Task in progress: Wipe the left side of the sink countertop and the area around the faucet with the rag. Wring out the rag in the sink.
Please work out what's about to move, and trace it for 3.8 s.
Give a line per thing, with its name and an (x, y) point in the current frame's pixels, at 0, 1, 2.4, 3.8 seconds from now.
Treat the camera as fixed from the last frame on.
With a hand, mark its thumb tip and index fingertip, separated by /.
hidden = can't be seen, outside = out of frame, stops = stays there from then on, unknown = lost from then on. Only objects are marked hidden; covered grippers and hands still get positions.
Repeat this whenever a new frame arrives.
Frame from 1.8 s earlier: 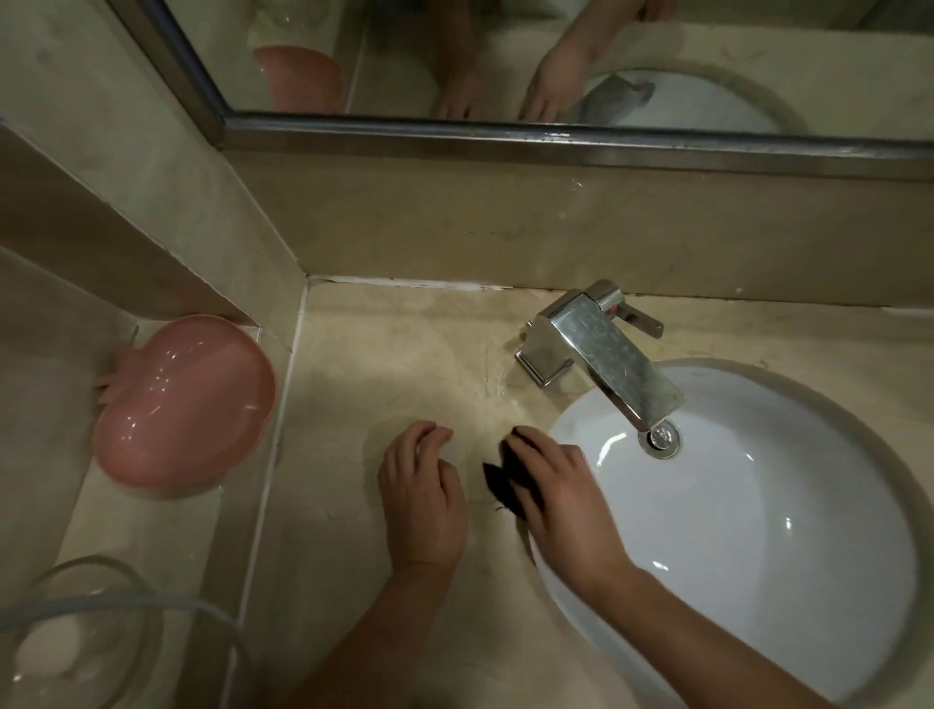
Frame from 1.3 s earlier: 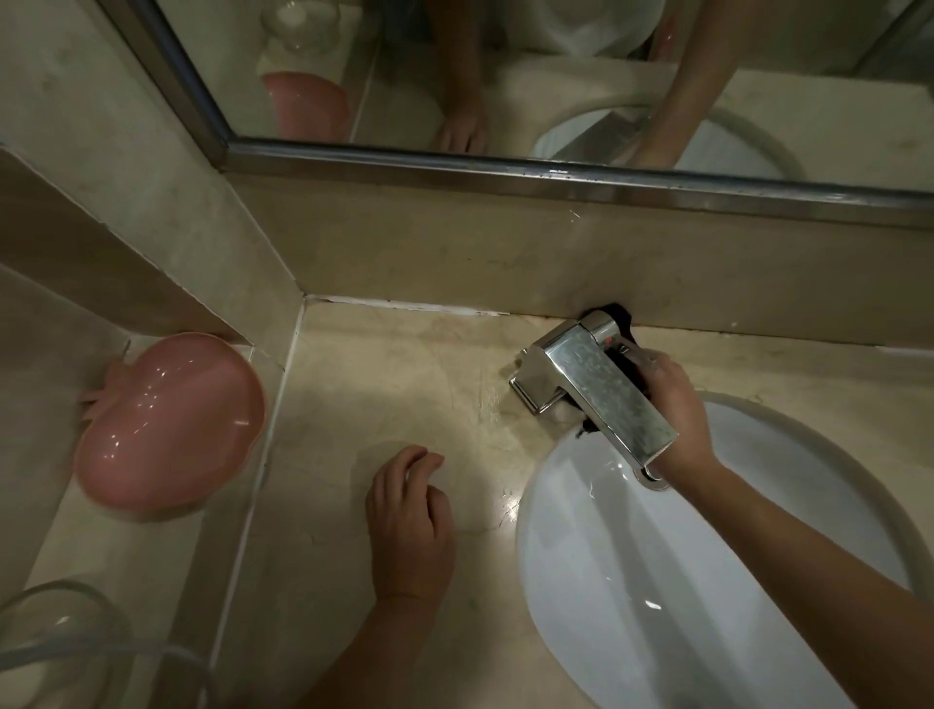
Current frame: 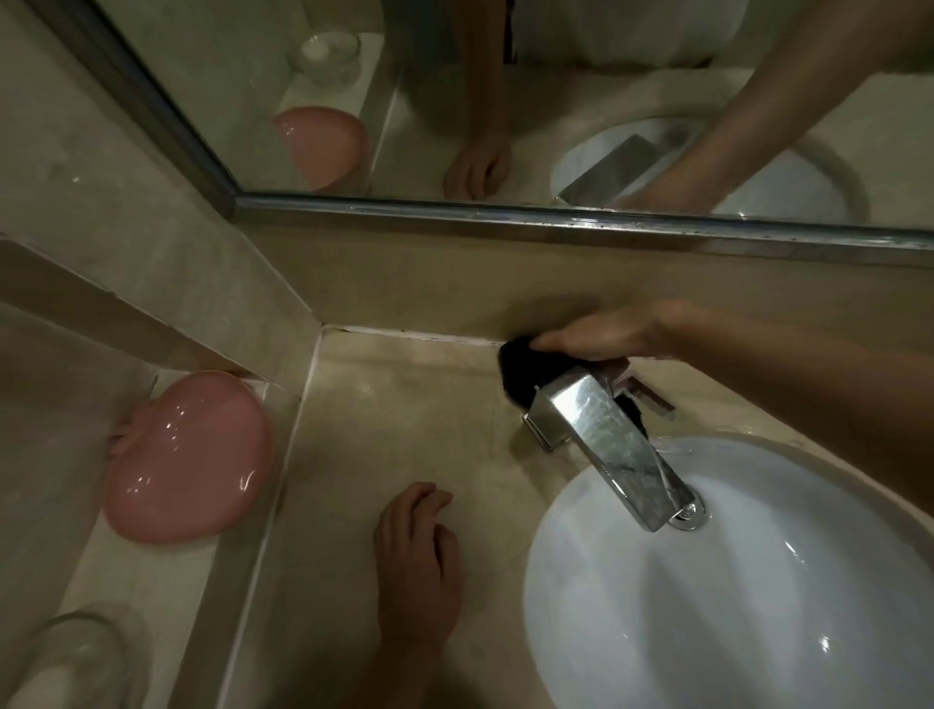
dark navy rag: (537, 368) (512, 392) (472, 370) outside
left hand: (436, 528)/(449, 501) (431, 530)/(449, 506) (357, 568)/(386, 539) outside/(452, 707)
right hand: (537, 345)/(572, 387) (516, 362)/(523, 363) (443, 365)/(464, 344) outside/(446, 666)

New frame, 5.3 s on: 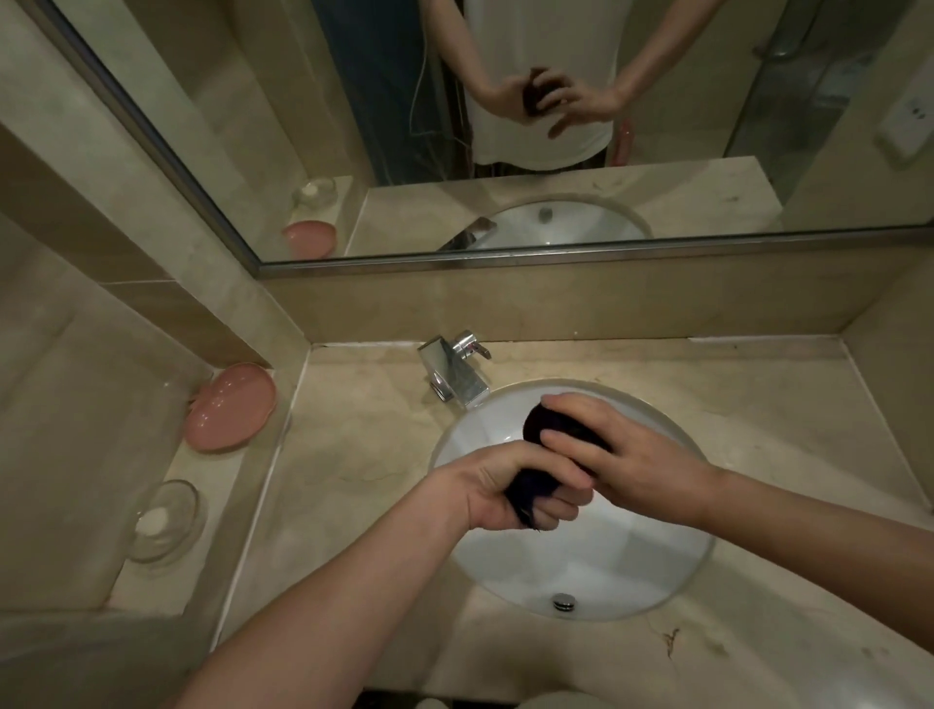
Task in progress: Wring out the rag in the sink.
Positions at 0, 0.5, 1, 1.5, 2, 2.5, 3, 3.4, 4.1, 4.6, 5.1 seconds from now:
dark navy rag: (544, 456) (551, 474) (535, 421) (558, 489) (566, 485) (574, 475) (573, 447) (565, 491) (566, 476) (405, 523) (333, 557)
left hand: (593, 490)/(564, 472) (553, 502)/(544, 496) (568, 453)/(556, 447) (606, 509)/(584, 491) (566, 496)/(557, 489) (559, 481)/(562, 474) (595, 486)/(577, 470) (603, 507)/(583, 495) (562, 486)/(557, 491) (407, 529)/(416, 515) (317, 521)/(338, 544)
right hand: (568, 448)/(541, 415) (564, 473)/(570, 477) (599, 465)/(562, 404) (605, 463)/(603, 452) (579, 482)/(577, 474) (581, 487)/(581, 482) (586, 467)/(575, 417) (582, 466)/(588, 457) (586, 474)/(579, 473) (406, 523)/(421, 513) (360, 497)/(346, 510)

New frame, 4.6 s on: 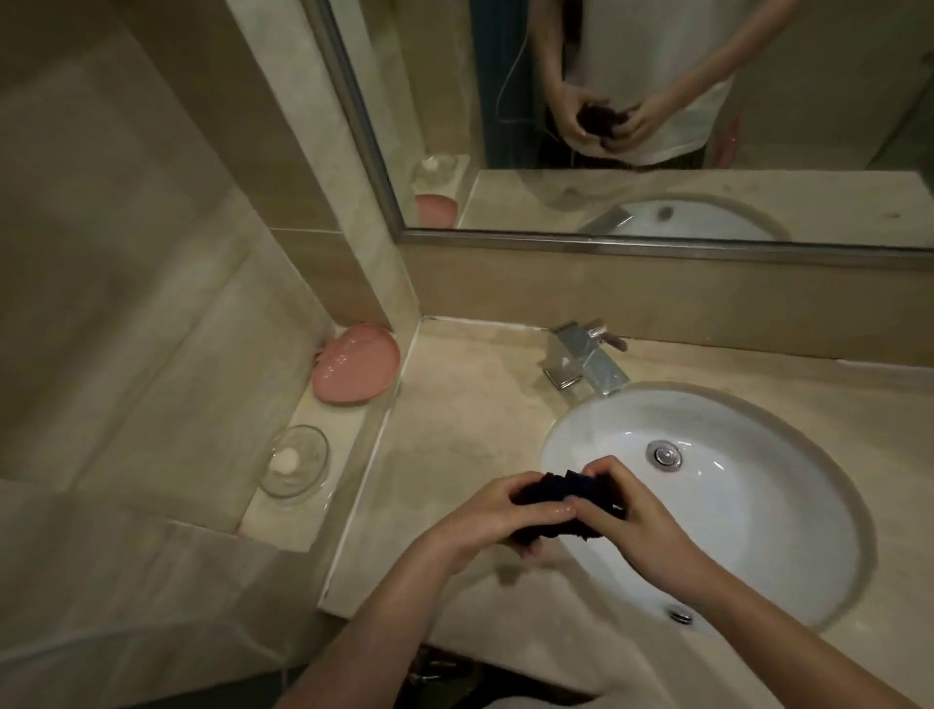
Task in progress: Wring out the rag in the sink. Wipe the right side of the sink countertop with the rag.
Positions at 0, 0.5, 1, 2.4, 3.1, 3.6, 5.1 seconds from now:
dark navy rag: (566, 501) (476, 523) (461, 522) (475, 437) (479, 446) (446, 465) (494, 379)
left hand: (575, 507)/(572, 495) (463, 485)/(477, 511) (448, 502)/(444, 500) (432, 484)/(425, 457) (428, 475)/(420, 455) (420, 474)/(408, 454) (416, 520)/(417, 499)
right hand: (569, 501)/(582, 494) (509, 468)/(489, 479) (478, 510)/(501, 516) (447, 439)/(443, 408) (456, 440)/(470, 405) (425, 482)/(422, 441) (477, 359)/(492, 336)

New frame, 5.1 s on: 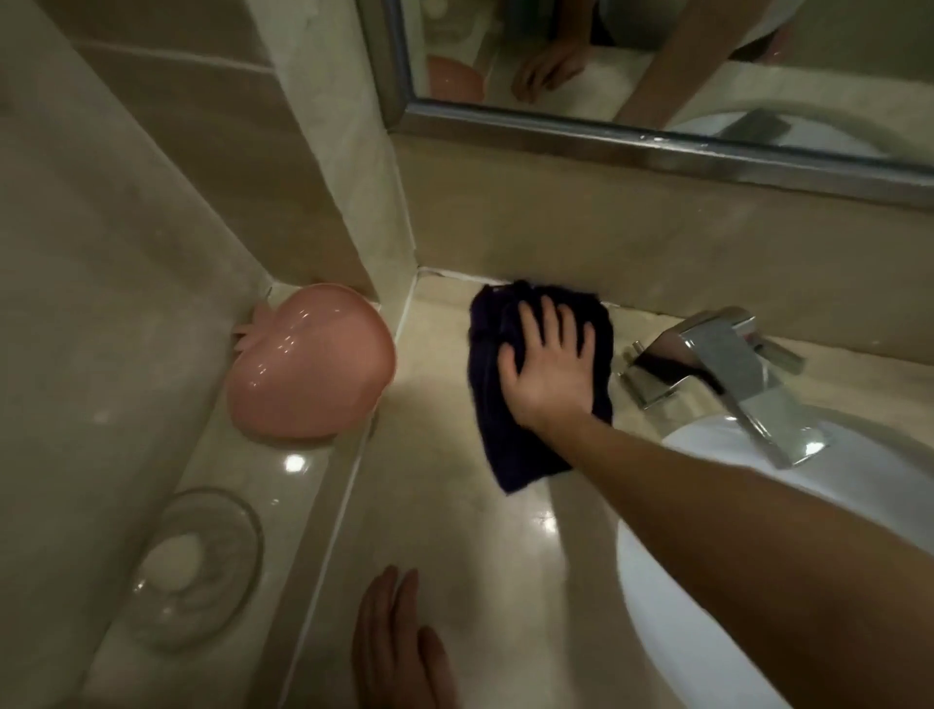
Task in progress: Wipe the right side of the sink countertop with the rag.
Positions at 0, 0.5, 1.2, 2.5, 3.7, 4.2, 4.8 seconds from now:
dark navy rag: (534, 380) (430, 573) (533, 627) outside outside outside outside
left hand: (416, 628)/(414, 579) (417, 653)/(387, 581) outside/(408, 679) outside/(527, 670) outside outside outside
right hand: (510, 348)/(532, 310) (395, 614)/(380, 549) (494, 609)/(528, 547) outside/(512, 670) outside outside outside

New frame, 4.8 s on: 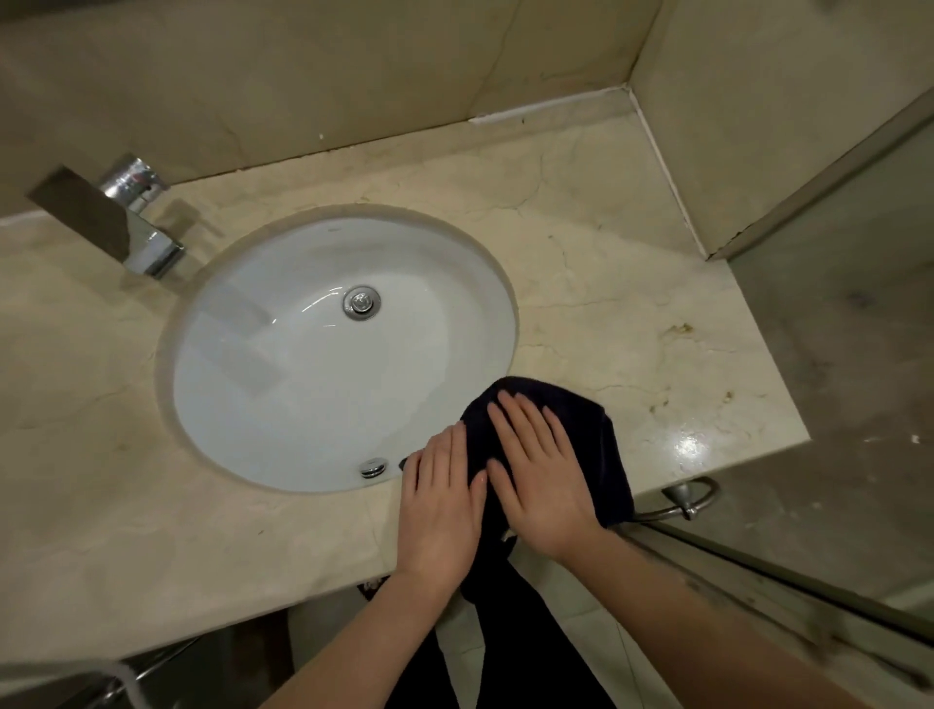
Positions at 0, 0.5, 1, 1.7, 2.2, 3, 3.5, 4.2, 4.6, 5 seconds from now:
dark navy rag: (533, 460) (584, 445) (680, 405) (706, 392) (629, 317) (710, 352) (606, 411) (552, 242) (596, 322) (579, 166)
left hand: (472, 462)/(452, 436) (527, 445)/(538, 410) (529, 452)/(538, 407) (528, 450)/(536, 409) (529, 456)/(531, 425) (530, 449)/(536, 409) (507, 409)/(499, 377) (510, 417)/(495, 381) (524, 422)/(477, 355) (507, 393)/(499, 390)
right hand: (496, 454)/(499, 405) (556, 420)/(607, 389) (623, 378)/(667, 334) (677, 360)/(712, 328) (578, 287)/(616, 244) (688, 319)/(724, 287) (518, 380)/(574, 334) (493, 207)/(550, 153) (537, 299)/(585, 248) (538, 130)/(585, 102)

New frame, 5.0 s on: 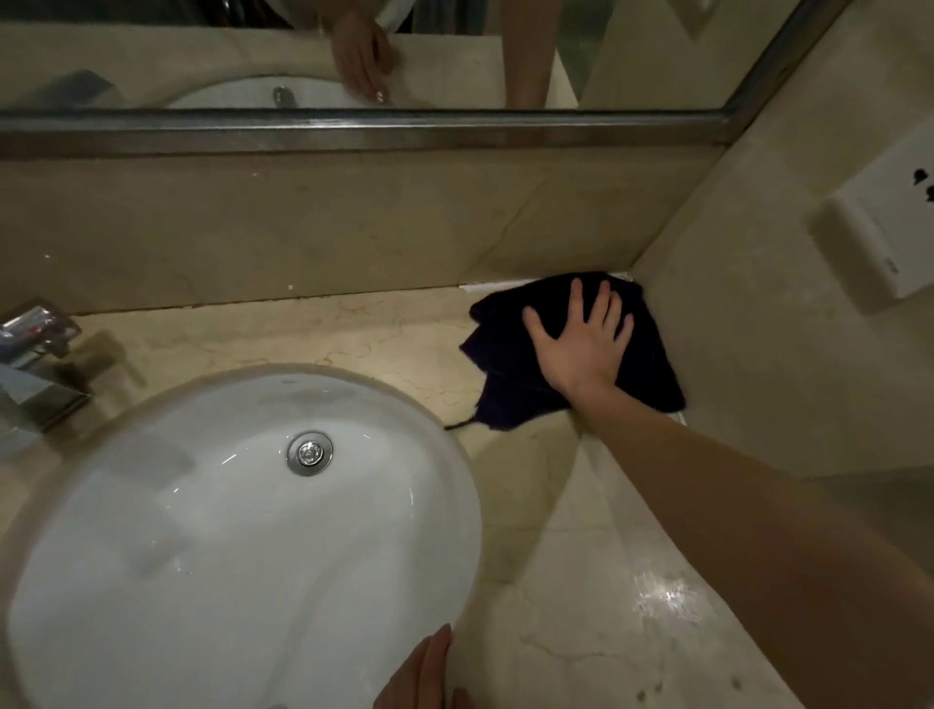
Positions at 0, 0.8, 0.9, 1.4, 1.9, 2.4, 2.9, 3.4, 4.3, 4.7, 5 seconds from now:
dark navy rag: (572, 351) (600, 379) (583, 358) (560, 477) (436, 355) (607, 368) (506, 382) (567, 503) (567, 597) (578, 689) (584, 594)
left hand: (458, 659)/(451, 628) (468, 678)/(479, 638) (468, 683)/(474, 641) (450, 596)/(464, 613) (441, 586)/(456, 620) (452, 601)/(462, 621) (453, 593)/(463, 614) (449, 587)/(461, 612) (497, 589)/(507, 533) (543, 689)/(536, 613) (553, 591)/(534, 522)
right hand: (532, 311)/(584, 285) (585, 339)/(618, 312) (562, 322)/(597, 297) (539, 441)/(559, 400) (384, 338)/(418, 312) (591, 338)/(619, 312) (473, 370)/(480, 329) (535, 486)/(553, 439) (519, 580)/(533, 513) (570, 663)/(601, 594) (573, 567)/(586, 507)

